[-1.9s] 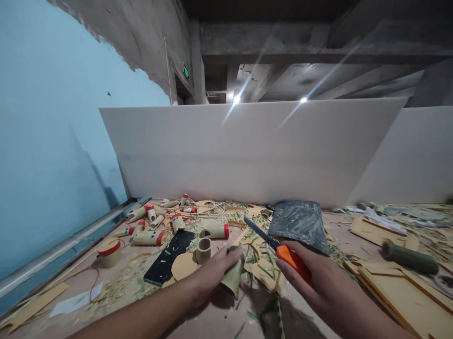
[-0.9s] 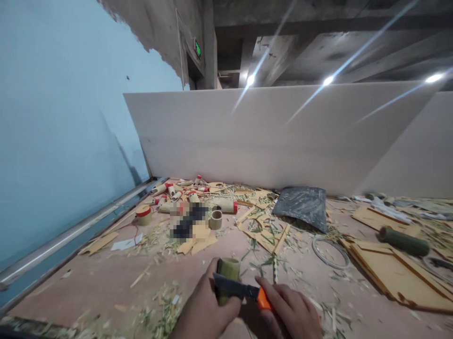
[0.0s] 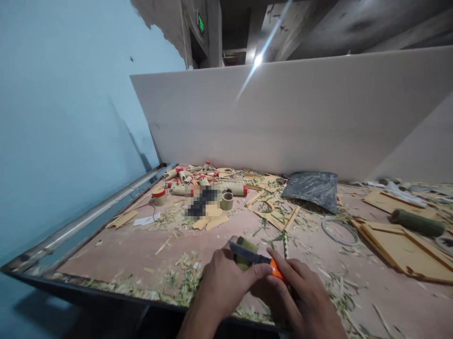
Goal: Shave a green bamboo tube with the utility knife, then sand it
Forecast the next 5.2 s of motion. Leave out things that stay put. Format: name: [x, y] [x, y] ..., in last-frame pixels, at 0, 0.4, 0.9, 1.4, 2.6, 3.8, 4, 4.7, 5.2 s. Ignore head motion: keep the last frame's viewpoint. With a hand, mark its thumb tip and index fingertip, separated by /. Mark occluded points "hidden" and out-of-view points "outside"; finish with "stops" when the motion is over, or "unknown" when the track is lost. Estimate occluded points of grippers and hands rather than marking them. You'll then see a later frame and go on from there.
orange utility knife: [277, 270] [285, 257] [283, 267] [273, 277] [275, 277] [270, 278] [271, 278] [273, 283] [278, 269]
left hand: [265, 265]/[253, 258] [260, 253]/[244, 247] [251, 256]/[239, 240] [261, 275]/[252, 265] [264, 265]/[251, 262] [263, 280]/[252, 257] [264, 270]/[251, 258] [267, 285]/[253, 267] [265, 262]/[254, 258]
right hand: [271, 277]/[267, 248] [276, 264]/[279, 244] [279, 272]/[275, 245] [271, 285]/[264, 254] [271, 281]/[267, 252] [272, 289]/[263, 259] [272, 281]/[265, 255] [273, 290]/[262, 261] [278, 277]/[273, 248]

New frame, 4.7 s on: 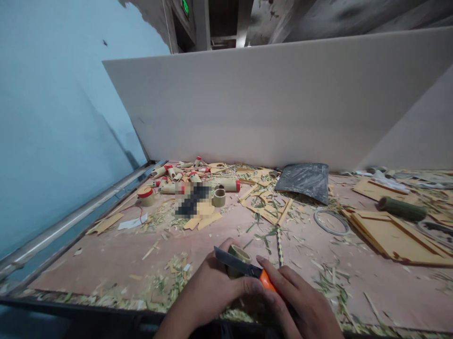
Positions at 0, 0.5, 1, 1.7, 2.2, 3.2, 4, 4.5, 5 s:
orange utility knife: [267, 282] [272, 267] [269, 283] [269, 281] [270, 275] [281, 264] [303, 265] [270, 286] [267, 282]
left hand: [261, 286]/[246, 267] [258, 262]/[248, 256] [255, 293]/[248, 267] [258, 275]/[243, 268] [254, 273]/[241, 263] [251, 259]/[241, 264] [251, 260]/[240, 265] [251, 298]/[245, 257] [254, 281]/[243, 271]
right hand: [267, 288]/[256, 259] [272, 275]/[266, 245] [270, 290]/[258, 260] [268, 286]/[261, 256] [271, 282]/[262, 253] [278, 271]/[271, 246] [299, 265]/[284, 232] [267, 295]/[256, 260] [266, 291]/[255, 259]

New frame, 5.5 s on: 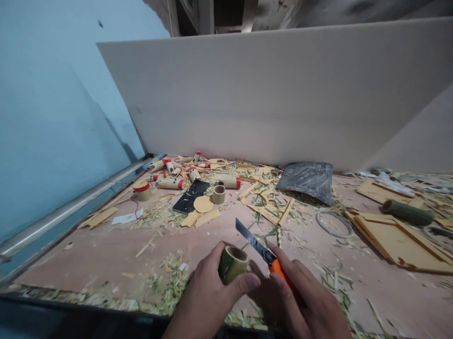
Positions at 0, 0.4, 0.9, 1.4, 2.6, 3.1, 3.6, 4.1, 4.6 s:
short green bamboo tube: [232, 265] [233, 265] [235, 262] [234, 262] [234, 264] [232, 264] [229, 267] [228, 280] [230, 266]
orange utility knife: [277, 271] [272, 285] [267, 286] [277, 268] [274, 268] [276, 270] [285, 268] [283, 270] [270, 282]
left hand: [252, 271]/[240, 258] [249, 283]/[240, 260] [252, 286]/[243, 271] [255, 265]/[239, 256] [255, 267]/[243, 257] [253, 271]/[241, 253] [250, 266]/[238, 250] [232, 239]/[238, 256] [254, 305]/[244, 260]
right hand: [277, 275]/[267, 245] [268, 291]/[255, 258] [265, 294]/[253, 260] [274, 273]/[266, 244] [274, 274]/[265, 243] [275, 274]/[269, 243] [284, 272]/[277, 232] [280, 271]/[270, 237] [270, 291]/[259, 261]

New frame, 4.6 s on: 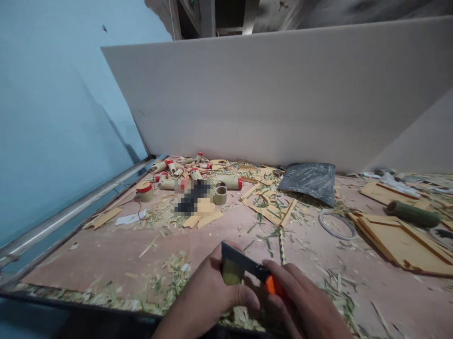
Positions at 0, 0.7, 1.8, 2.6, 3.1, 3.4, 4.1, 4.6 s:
orange utility knife: [272, 284] [276, 278] [276, 268] [269, 290] [280, 268] [274, 283] [285, 268] [300, 245]
left hand: [257, 308]/[246, 262] [257, 275]/[245, 264] [257, 266]/[242, 264] [257, 298]/[247, 276] [261, 264]/[244, 264] [256, 279]/[245, 265] [259, 261]/[243, 265] [258, 265]/[242, 258]
right hand: [272, 294]/[261, 264] [278, 286]/[267, 252] [276, 279]/[271, 259] [267, 298]/[254, 266] [277, 277]/[269, 251] [271, 290]/[261, 260] [282, 273]/[275, 246] [289, 242]/[285, 211]

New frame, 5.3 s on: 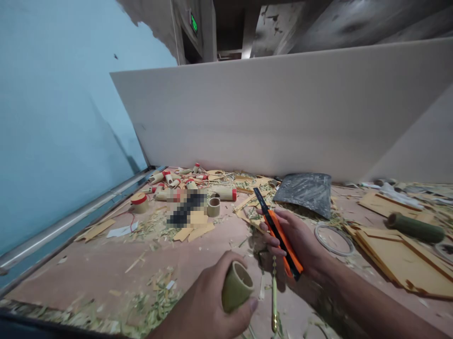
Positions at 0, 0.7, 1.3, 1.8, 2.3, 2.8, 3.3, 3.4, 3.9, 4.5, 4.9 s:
short green bamboo tube: [236, 287] [304, 315] [309, 318] [247, 238] [237, 247] [237, 248] [240, 233] stops
orange utility knife: [280, 237] [276, 234] [278, 235] [286, 254] [283, 251] [284, 249] [279, 236] [278, 234] [267, 230] [261, 248] [280, 220]
left hand: [255, 302]/[250, 275] [278, 308]/[294, 248] [284, 312]/[304, 252] [268, 243]/[258, 229] [254, 227]/[252, 242] [238, 215]/[250, 267] [255, 244]/[252, 230] [255, 242]/[251, 234] [256, 242]/[247, 232] [256, 244]/[246, 235] [255, 233]/[246, 234]
right hand: [270, 210]/[261, 213] [290, 200]/[263, 214] [291, 201]/[262, 214] [288, 207]/[260, 218] [290, 210]/[271, 243] [285, 211]/[271, 236] [269, 218]/[262, 221] [270, 215]/[264, 232] [261, 237]/[255, 232] [256, 257]/[245, 236] [274, 221]/[271, 206]

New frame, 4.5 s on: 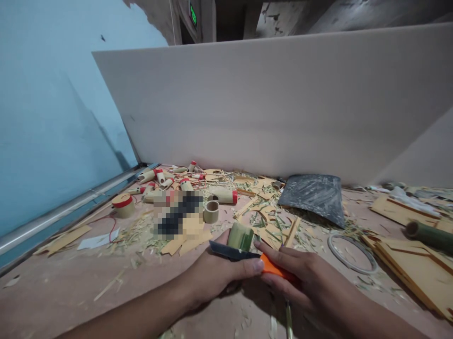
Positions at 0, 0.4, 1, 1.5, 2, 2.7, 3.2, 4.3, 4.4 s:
orange utility knife: [270, 266] [292, 231] [284, 244] [281, 247] [272, 270] [291, 231] [272, 267] [276, 263] [277, 260]
left hand: [267, 264]/[251, 248] [263, 248]/[250, 246] [244, 226]/[245, 240] [261, 253]/[251, 246] [271, 284]/[257, 245] [269, 270]/[253, 246] [272, 269]/[258, 252] [270, 263]/[256, 261] [268, 257]/[255, 258]
right hand: [264, 279]/[249, 249] [285, 232]/[279, 212] [275, 246]/[276, 248] [273, 251]/[273, 256] [264, 281]/[253, 262] [283, 234]/[276, 225] [263, 280]/[257, 271] [268, 275]/[257, 256] [272, 257]/[264, 240]

